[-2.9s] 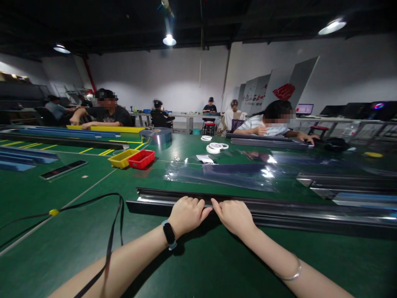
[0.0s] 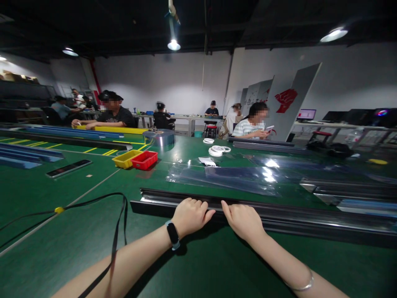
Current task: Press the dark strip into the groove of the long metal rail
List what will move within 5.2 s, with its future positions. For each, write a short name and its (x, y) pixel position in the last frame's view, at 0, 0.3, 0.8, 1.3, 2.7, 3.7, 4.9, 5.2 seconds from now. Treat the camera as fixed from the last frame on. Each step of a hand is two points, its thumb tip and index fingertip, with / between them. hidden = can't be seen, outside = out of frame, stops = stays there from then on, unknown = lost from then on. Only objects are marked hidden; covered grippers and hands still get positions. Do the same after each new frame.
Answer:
long black metal rail: (269, 217) (263, 216) (258, 215) stops
left hand: (213, 212)/(203, 211) (206, 209)/(197, 209) (204, 207)/(199, 210) (203, 207)/(199, 211) (211, 209)/(202, 210) stops

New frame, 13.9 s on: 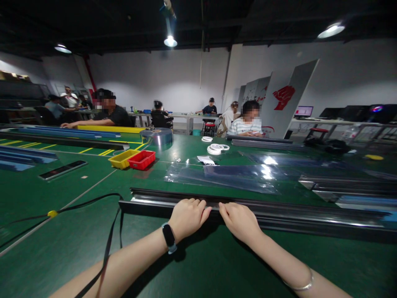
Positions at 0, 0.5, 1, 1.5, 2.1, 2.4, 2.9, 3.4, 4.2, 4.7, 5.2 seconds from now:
right hand: (222, 205)/(226, 217) (222, 205)/(226, 216) (221, 206)/(225, 214) (220, 206)/(224, 215) (221, 206)/(226, 215) (221, 206)/(226, 216) (221, 206)/(226, 213) (220, 201)/(228, 218) (227, 208)/(217, 198) (229, 208)/(217, 198) (228, 207)/(233, 205)

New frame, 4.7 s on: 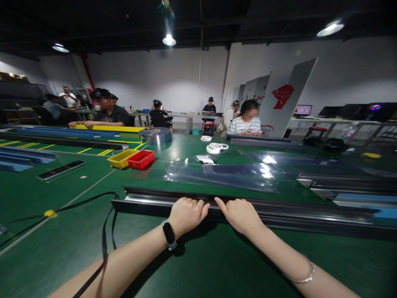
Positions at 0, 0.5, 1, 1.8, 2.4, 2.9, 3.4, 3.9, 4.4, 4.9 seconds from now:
right hand: (228, 206)/(216, 196) (227, 205)/(231, 203) (234, 208)/(226, 201) (216, 207)/(218, 213) (215, 207)/(218, 213) (216, 207)/(218, 213) (220, 206)/(221, 212) (223, 207)/(223, 210) (225, 208)/(224, 209) (228, 205)/(227, 205)

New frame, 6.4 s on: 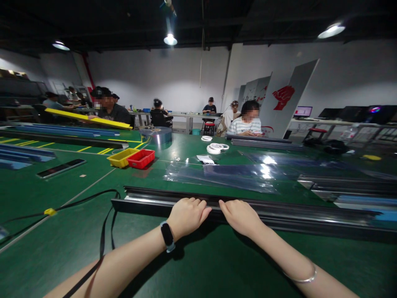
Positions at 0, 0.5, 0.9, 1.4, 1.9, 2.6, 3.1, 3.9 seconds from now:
long black metal rail: (247, 214) (248, 214) (247, 215) (241, 214) (238, 214) (240, 215) (234, 214) (234, 215)
left hand: (210, 210)/(202, 211) (209, 211)/(203, 211) (214, 217)/(209, 215) (208, 209)/(200, 210) (215, 219)/(210, 215) (216, 219)/(209, 214) (208, 211)/(198, 210) (210, 211)/(202, 211)

